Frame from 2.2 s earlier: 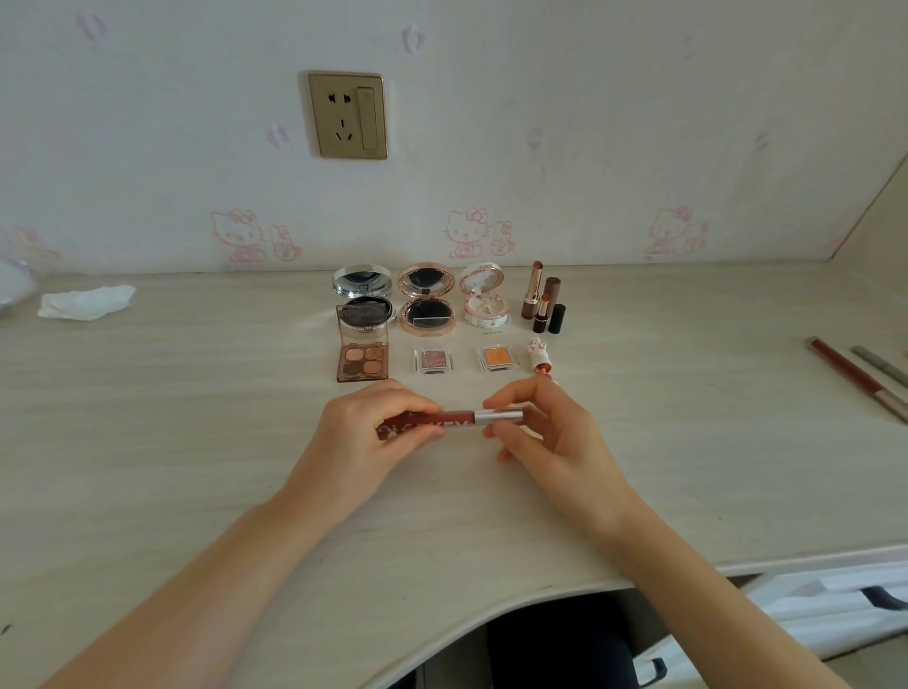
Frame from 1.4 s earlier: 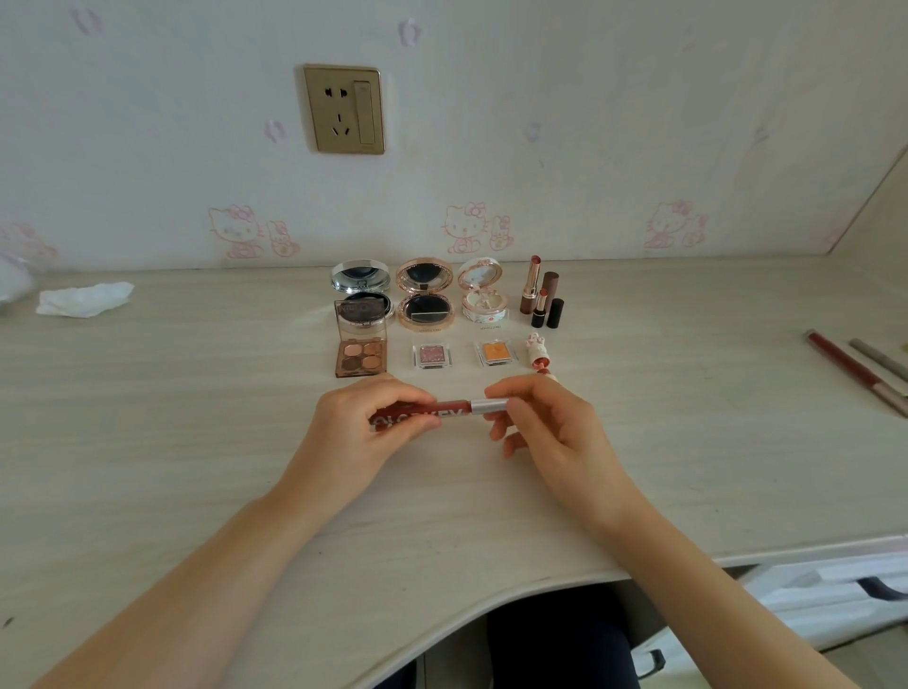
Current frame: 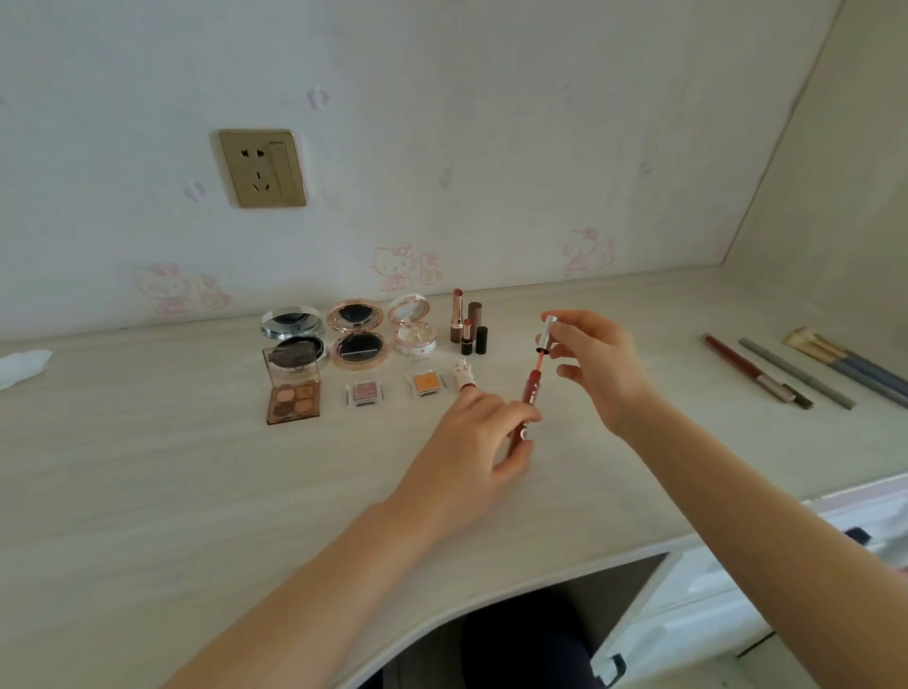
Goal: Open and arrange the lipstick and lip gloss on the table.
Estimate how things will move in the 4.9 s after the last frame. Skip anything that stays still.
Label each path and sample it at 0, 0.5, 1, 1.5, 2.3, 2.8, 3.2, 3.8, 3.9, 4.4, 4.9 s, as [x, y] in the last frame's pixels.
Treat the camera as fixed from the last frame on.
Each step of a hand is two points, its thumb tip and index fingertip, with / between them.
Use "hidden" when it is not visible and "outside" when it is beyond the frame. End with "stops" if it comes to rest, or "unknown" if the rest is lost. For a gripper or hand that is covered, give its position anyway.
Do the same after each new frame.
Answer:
red lip gloss with silver cap: [531, 391] [523, 405] [497, 394] [493, 394] [499, 391] [507, 406] stops
brown lettered lip gloss with rose-gold cap: [748, 368] [748, 368] [748, 368] [748, 368] [748, 368] [748, 368] [748, 368] [737, 368] [733, 371] [690, 366] [535, 380]
left hand: [532, 440]/[541, 415] [552, 467]/[539, 418] [538, 462]/[525, 442] [538, 462]/[525, 445] [553, 453]/[544, 443] [663, 402]/[664, 392] [720, 348]/[709, 330] [701, 348]/[703, 322] [689, 354]/[698, 328] [652, 365]/[652, 348] [526, 394]/[529, 379]
right hand: [552, 328]/[540, 319] [507, 330]/[501, 331] [476, 345]/[476, 349] [467, 355]/[472, 358] [586, 398]/[570, 388] [728, 416]/[710, 403] [794, 398]/[786, 381] [777, 399]/[783, 389] [770, 402]/[778, 390] [746, 376]/[738, 370] [596, 351]/[586, 375]

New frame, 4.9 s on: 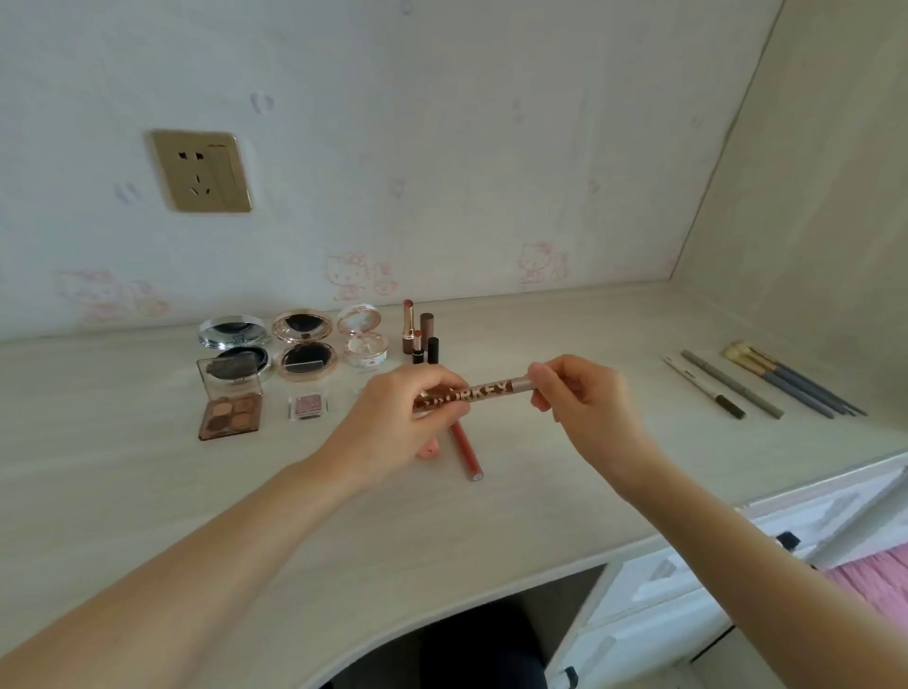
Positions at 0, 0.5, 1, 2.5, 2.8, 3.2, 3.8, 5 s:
brown lettered lip gloss with rose-gold cap: [477, 392] [341, 429] [319, 450] [315, 451] [315, 451] [316, 444] [401, 420] [482, 424]
left hand: [467, 406]/[471, 392] [347, 447]/[340, 425] [308, 463]/[306, 455] [295, 462]/[302, 453] [294, 462]/[297, 451] [291, 454]/[298, 446] [369, 468]/[377, 452] [512, 474]/[486, 426]
right hand: [536, 363]/[527, 387] [357, 389]/[361, 414] [336, 432]/[332, 434] [335, 433]/[336, 425] [330, 444]/[337, 424] [344, 444]/[346, 413] [434, 358]/[437, 347] [446, 355]/[451, 357]

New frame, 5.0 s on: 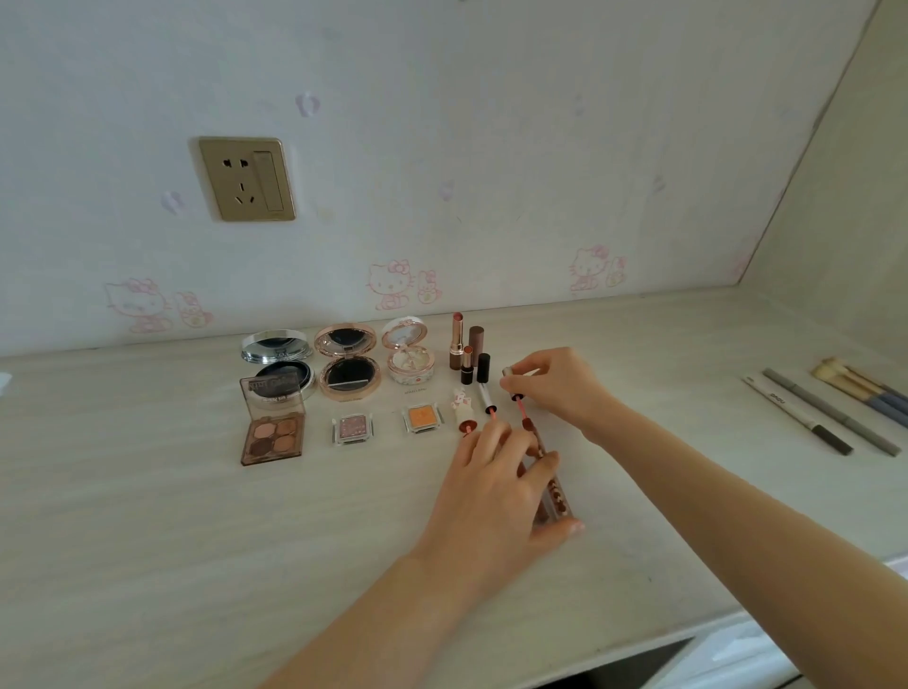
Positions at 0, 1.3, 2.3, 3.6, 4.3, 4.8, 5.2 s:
white eyeliner pen: [796, 413] [796, 413] [796, 413] [770, 419] [696, 406] [492, 433] [369, 480]
dark gray eyeliner cap: [831, 439] [831, 439] [831, 439] [800, 432] [761, 411] [548, 436] [418, 474]
left hand: [584, 519]/[548, 458] [582, 520]/[550, 466] [721, 441]/[723, 431] [723, 401]/[734, 381] [676, 412]/[688, 402] [474, 435]/[483, 439] [367, 494]/[361, 487]
right hand: [500, 375]/[505, 376] [516, 379]/[506, 365] [813, 486]/[790, 455] [838, 437]/[823, 428] [782, 390]/[753, 421] [566, 421]/[547, 452] [434, 461]/[422, 483]

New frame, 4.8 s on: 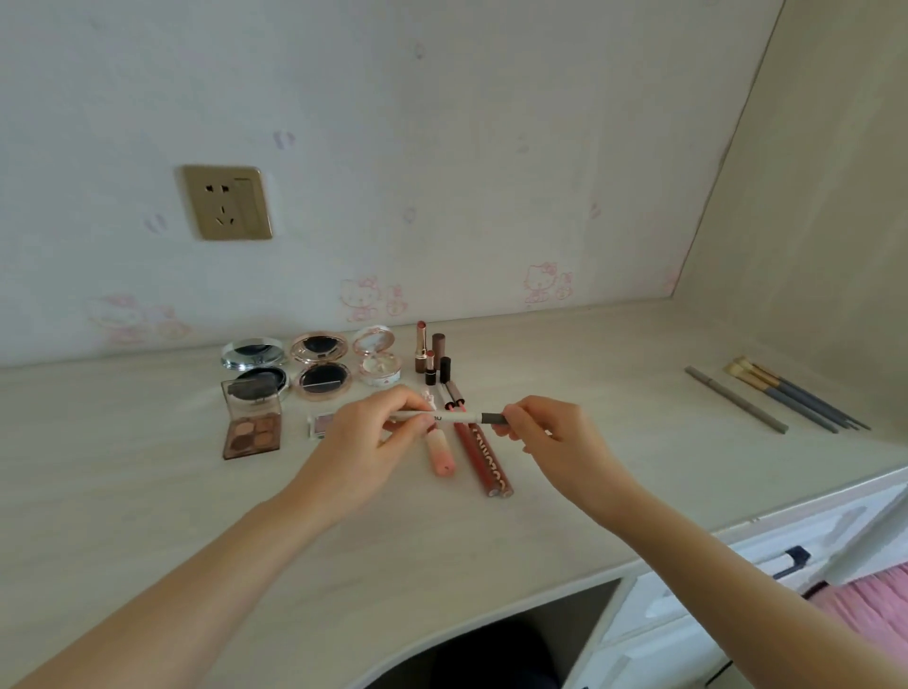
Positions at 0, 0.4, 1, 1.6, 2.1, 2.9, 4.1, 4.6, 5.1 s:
white eyeliner pen: [447, 416] [344, 460] [332, 479] [335, 487] [333, 490] [305, 478] [536, 460] [542, 455] [523, 433]
dark gray eyeliner cap: [494, 418] [384, 454] [353, 475] [347, 485] [345, 489] [388, 461] [554, 420] [554, 431] [556, 439]
left hand: [431, 418]/[439, 421] [340, 471]/[335, 468] [320, 484]/[324, 480] [343, 477]/[315, 494] [349, 474]/[307, 505] [323, 480]/[288, 500] [536, 418]/[530, 405] [539, 423]/[523, 417] [555, 480]/[537, 465]
right hand: [509, 405]/[494, 431] [398, 443]/[388, 462] [365, 473]/[355, 454] [368, 486]/[355, 477] [375, 491]/[351, 476] [391, 465]/[387, 450] [549, 425]/[549, 407] [545, 432]/[546, 419] [568, 448]/[550, 431]

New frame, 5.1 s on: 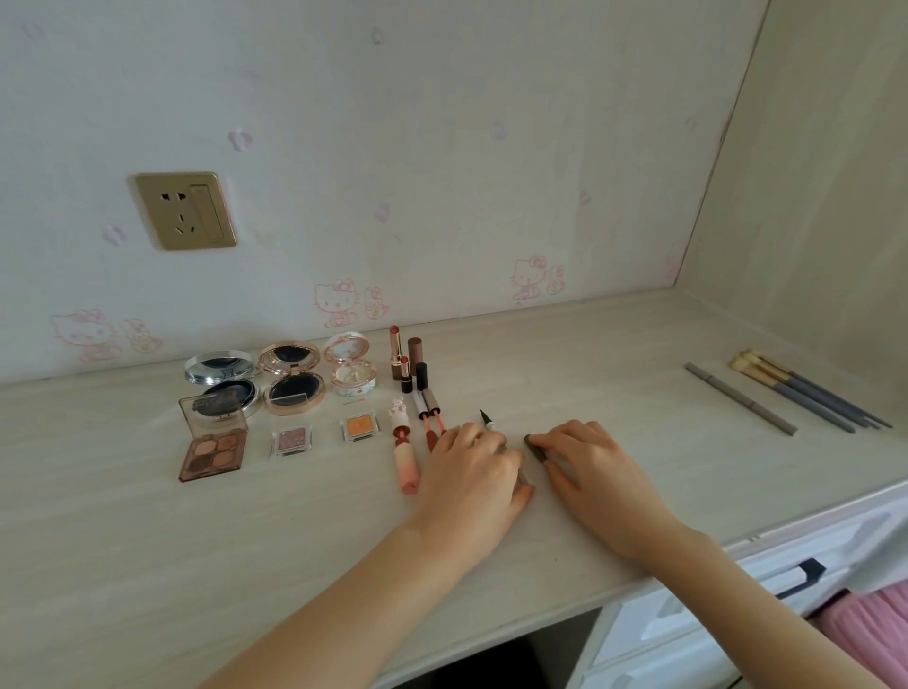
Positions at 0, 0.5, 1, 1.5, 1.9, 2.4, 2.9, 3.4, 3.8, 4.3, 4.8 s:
white eyeliner pen: [501, 443] [459, 422] [459, 428] stops
dark gray eyeliner cap: [535, 449] [480, 433] stops
gray eyebrow pencil: [741, 398] [741, 398] [741, 398] [741, 398] [741, 398] [737, 401] [695, 404] [512, 387] [360, 399] [299, 439] [322, 458]
left hand: [532, 496]/[514, 479] [489, 451]/[485, 432] [495, 441]/[491, 417] [609, 409]/[617, 403] [692, 392]/[700, 370] [699, 387]/[701, 363] [651, 391]/[650, 369] [485, 365]/[464, 331] [348, 390]/[351, 380] [285, 427]/[291, 417] [308, 467]/[313, 458]
right hand: [548, 459]/[529, 441] [491, 435]/[474, 425] [508, 435]/[493, 408] [681, 428]/[669, 409] [791, 430]/[776, 409] [786, 421]/[776, 417] [756, 426]/[744, 423] [559, 437]/[549, 420] [395, 472]/[387, 450] [309, 509]/[298, 498] [352, 449]/[340, 406]

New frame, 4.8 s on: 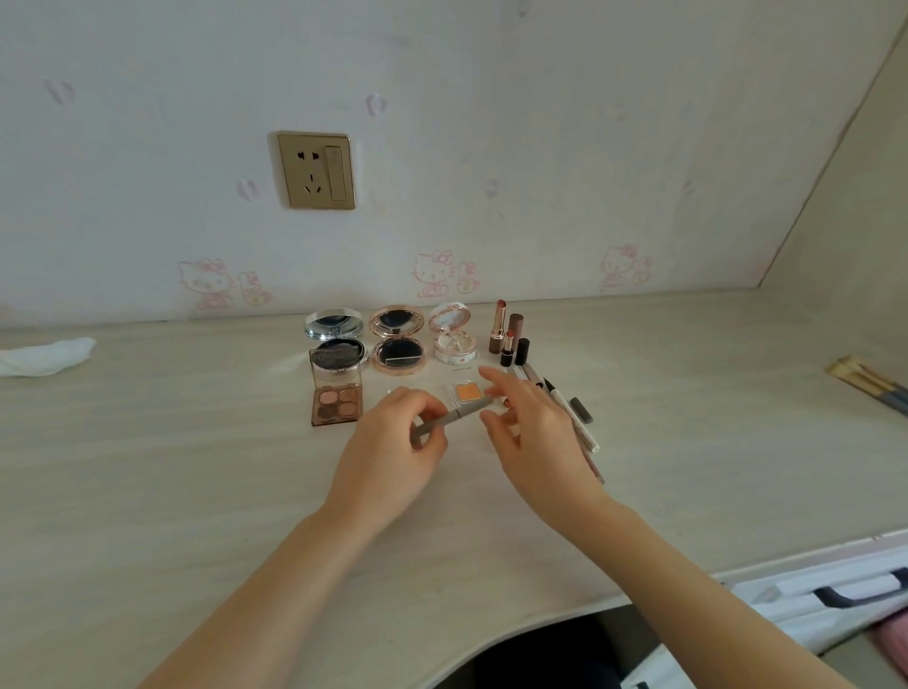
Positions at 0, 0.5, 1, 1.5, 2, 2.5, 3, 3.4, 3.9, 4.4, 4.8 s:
gray eyebrow pencil: [448, 418] [455, 448] [442, 446] [436, 417] [508, 441] [625, 430] [637, 452] [633, 430] [606, 419] [603, 420] [605, 395]
light gray eyebrow pencil cap: hidden hidden [487, 447] [512, 428] [566, 415] [646, 409] [652, 428] [649, 435] [607, 415] [595, 409] [593, 410]
left hand: [442, 424]/[449, 416] [474, 448]/[438, 462] [471, 460]/[432, 454] [426, 426]/[437, 416] [527, 417]/[520, 380] [640, 393]/[638, 378] [643, 418]/[623, 426] [665, 460]/[649, 427] [640, 459]/[603, 437] [639, 449]/[607, 414] [669, 411]/[654, 393]
right hand: [486, 411]/[476, 370] [490, 460]/[478, 443] [499, 448]/[493, 436] [520, 438]/[510, 411] [568, 429]/[561, 409] [652, 416]/[652, 409] [666, 435]/[662, 431] [670, 445]/[647, 427] [621, 414]/[605, 402] [611, 418]/[597, 399] [684, 417]/[669, 397]

